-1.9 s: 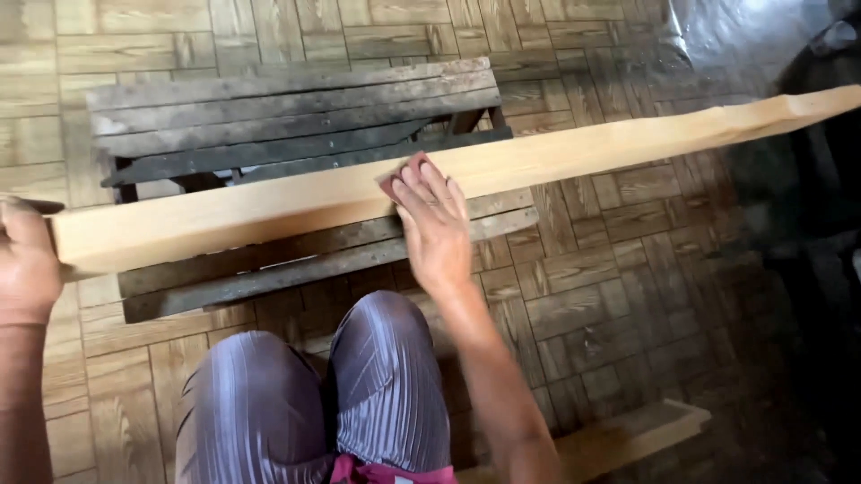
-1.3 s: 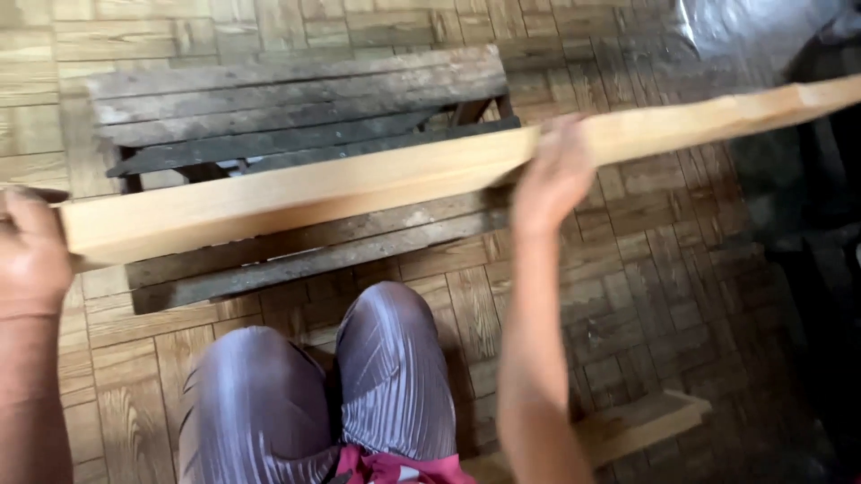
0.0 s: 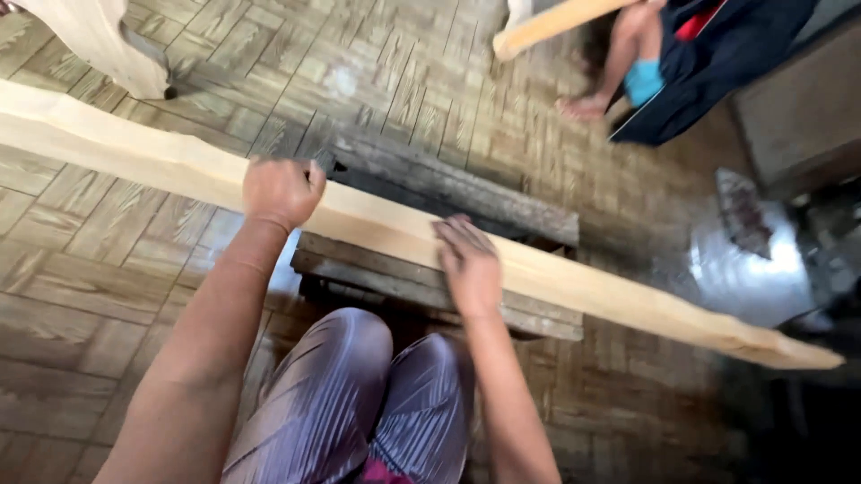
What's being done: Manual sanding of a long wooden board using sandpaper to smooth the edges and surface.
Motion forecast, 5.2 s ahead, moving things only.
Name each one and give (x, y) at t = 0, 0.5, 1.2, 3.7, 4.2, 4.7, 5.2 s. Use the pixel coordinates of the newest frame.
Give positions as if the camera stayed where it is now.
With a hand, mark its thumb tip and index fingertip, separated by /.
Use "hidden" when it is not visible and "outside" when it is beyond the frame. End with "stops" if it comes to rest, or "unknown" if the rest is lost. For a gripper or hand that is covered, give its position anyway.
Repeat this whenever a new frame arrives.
long light wooden board with scalloped edge: (410, 235) (411, 236) (419, 241) (429, 246) (431, 243) (433, 246) (425, 241)
red sandpaper piece: (456, 230) (497, 241) (596, 285) (545, 248) (647, 290) (535, 266) (481, 240)
left hand: (318, 163)/(300, 187) (320, 165)/(312, 184) (316, 165)/(305, 189) (293, 159)/(283, 188) (300, 159)/(291, 192) (305, 164)/(289, 189) (315, 163)/(303, 187)
right hand: (438, 243)/(435, 224) (483, 243)/(482, 233) (591, 284)/(595, 278) (537, 255)/(528, 248) (641, 292)/(638, 281) (528, 277)/(523, 261) (471, 250)/(472, 234)

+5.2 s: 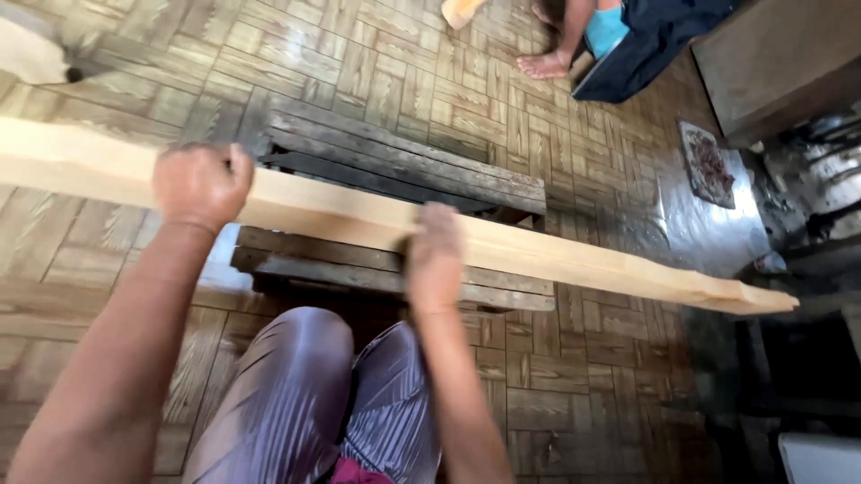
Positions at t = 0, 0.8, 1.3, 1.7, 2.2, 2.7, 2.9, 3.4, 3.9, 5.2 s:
long light wooden board with scalloped edge: (377, 223) (335, 216) (329, 221) (329, 223) (329, 218) (332, 218) (332, 216) (326, 220) (343, 221) (342, 227)
red sandpaper piece: (435, 218) (360, 214) (509, 240) (379, 225) (386, 208) (511, 239) (351, 214) (494, 235) (479, 236) (319, 206)
left hand: (237, 147)/(228, 175) (241, 156)/(241, 173) (237, 153)/(241, 172) (238, 155)/(244, 175) (241, 154)/(243, 174) (244, 149)/(245, 172) (244, 152)/(243, 173) (238, 143)/(231, 191) (248, 156)/(245, 174) (243, 151)/(232, 198)
right hand: (425, 230)/(425, 213) (361, 227)/(359, 208) (501, 240)/(503, 231) (380, 236)/(378, 219) (380, 225)/(379, 206) (505, 241)/(508, 232) (352, 232)/(348, 212) (487, 238)/(488, 229) (472, 242)/(470, 230) (314, 222)/(313, 199)

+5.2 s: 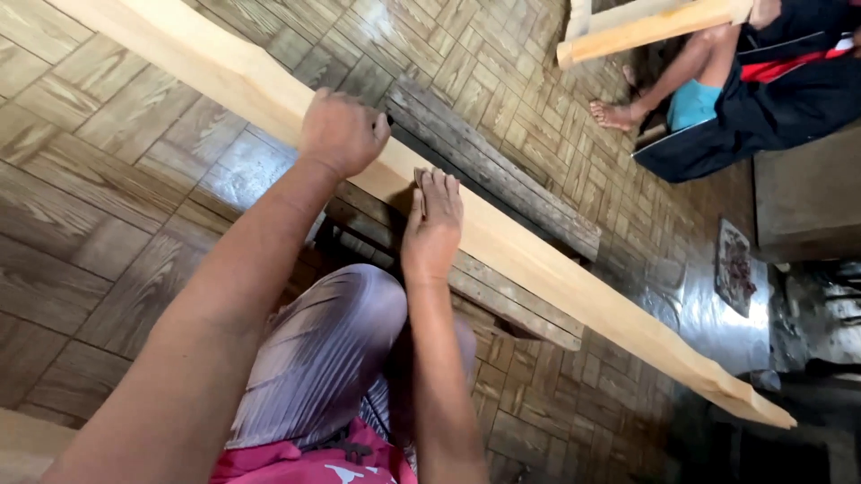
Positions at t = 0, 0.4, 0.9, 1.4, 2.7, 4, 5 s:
long light wooden board with scalloped edge: (444, 208) (448, 209) (443, 211) (444, 203) (449, 213) (451, 214) (459, 225)
red sandpaper piece: (432, 183) (587, 273) (446, 204) (577, 281) (554, 260) (504, 225) (580, 279)
left hand: (387, 112)/(360, 150) (387, 120)/(370, 135) (381, 116)/(361, 139) (387, 113)/(365, 148) (383, 119)/(363, 134) (374, 120)/(352, 134) (358, 114)/(334, 131)
right hand: (423, 195)/(427, 174) (577, 274)/(582, 264) (436, 215)/(439, 196) (568, 281)/(570, 267) (549, 266)/(550, 255) (497, 234)/(504, 219) (576, 285)/(575, 270)

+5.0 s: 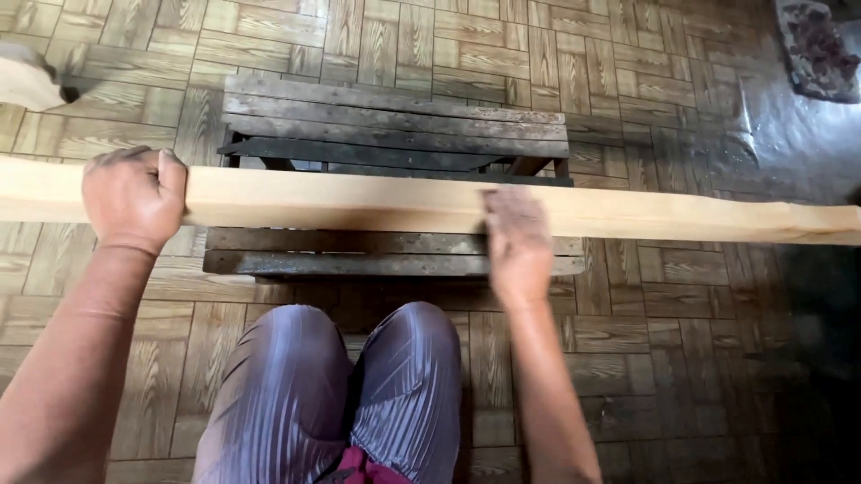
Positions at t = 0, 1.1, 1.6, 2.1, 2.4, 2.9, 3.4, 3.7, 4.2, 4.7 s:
long light wooden board with scalloped edge: (370, 202) (371, 200) (353, 203) (326, 219) (326, 219) (384, 200) (364, 198) (378, 199) (357, 201) (363, 201)
red sandpaper piece: (507, 204) (490, 184) (449, 182) (260, 189) (171, 173) (228, 179) (63, 173) (223, 179) outside (17, 173)
left hand: (166, 154)/(161, 183) (162, 152)/(162, 183) (179, 153)/(175, 179) (233, 167)/(238, 140) (161, 167)/(174, 153) (259, 195)/(261, 183) (109, 188)/(100, 166) (247, 202)/(247, 182) (37, 196)/(50, 166) (53, 211)/(59, 175)
right hand: (503, 214)/(498, 195) (489, 203)/(489, 176) (445, 196)/(435, 177) (246, 157)/(261, 159) (309, 155)/(318, 147) (406, 160)/(425, 173) (410, 160)/(425, 172) (415, 161)/(431, 169) (412, 164)/(423, 177) (418, 164)/(430, 172)

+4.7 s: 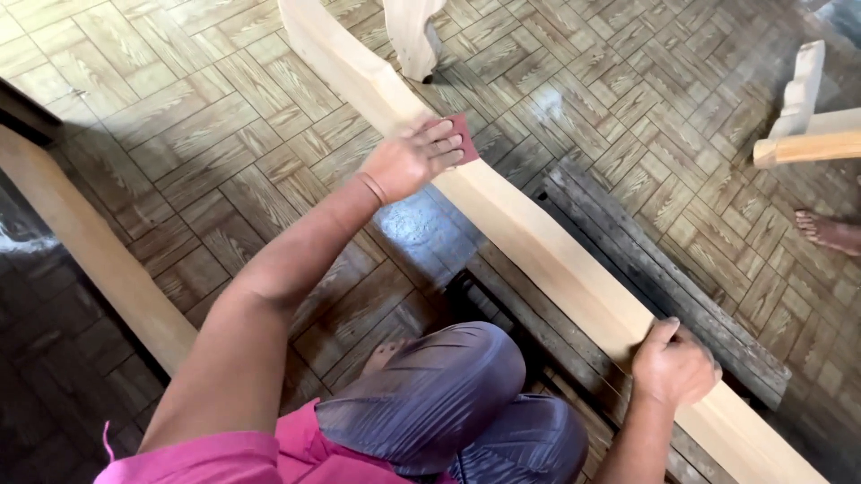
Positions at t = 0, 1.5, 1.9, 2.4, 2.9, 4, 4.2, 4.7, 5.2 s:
long light wooden board with scalloped edge: (599, 307) (605, 307) (607, 305) (605, 305) (616, 325) (604, 334) (599, 339) (587, 341) (568, 329)
red sandpaper piece: (453, 140) (354, 43) (365, 52) (379, 63) (541, 202) (432, 214) (439, 211) (428, 217) (402, 186)
left hand: (443, 169)/(470, 156) (361, 59)/(366, 48) (345, 43)/(346, 48) (388, 77)/(394, 71) (534, 225)/(549, 216) (407, 199)/(412, 208) (414, 194)/(419, 203) (415, 199)/(417, 201) (373, 189)/(407, 195)
right hand: (677, 322)/(669, 330) (685, 330)/(680, 339) (657, 324)/(666, 340) (610, 342)/(649, 335) (607, 349)/(645, 337) (607, 383)/(623, 353) (599, 386)/(616, 356) (581, 399)/(606, 360) (572, 385)/(609, 352)

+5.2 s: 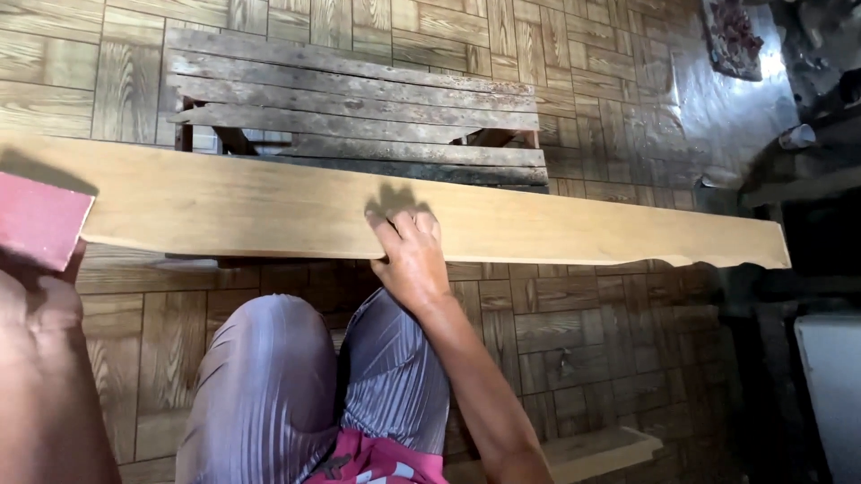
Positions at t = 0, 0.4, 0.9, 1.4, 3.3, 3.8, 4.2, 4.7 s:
long light wooden board with scalloped edge: (343, 212) (337, 230) (339, 228) (345, 225) (324, 212) (326, 202) (308, 202) (307, 204)
red sandpaper piece: (38, 221) (41, 248) (42, 242) (44, 236) outside (144, 182) (116, 201) outside
left hand: (2, 256)/(58, 225) (10, 255)/(18, 241) unknown
right hand: (375, 262)/(370, 212) (391, 254)/(391, 227) (607, 257)/(607, 265) (600, 247)/(601, 248) unknown

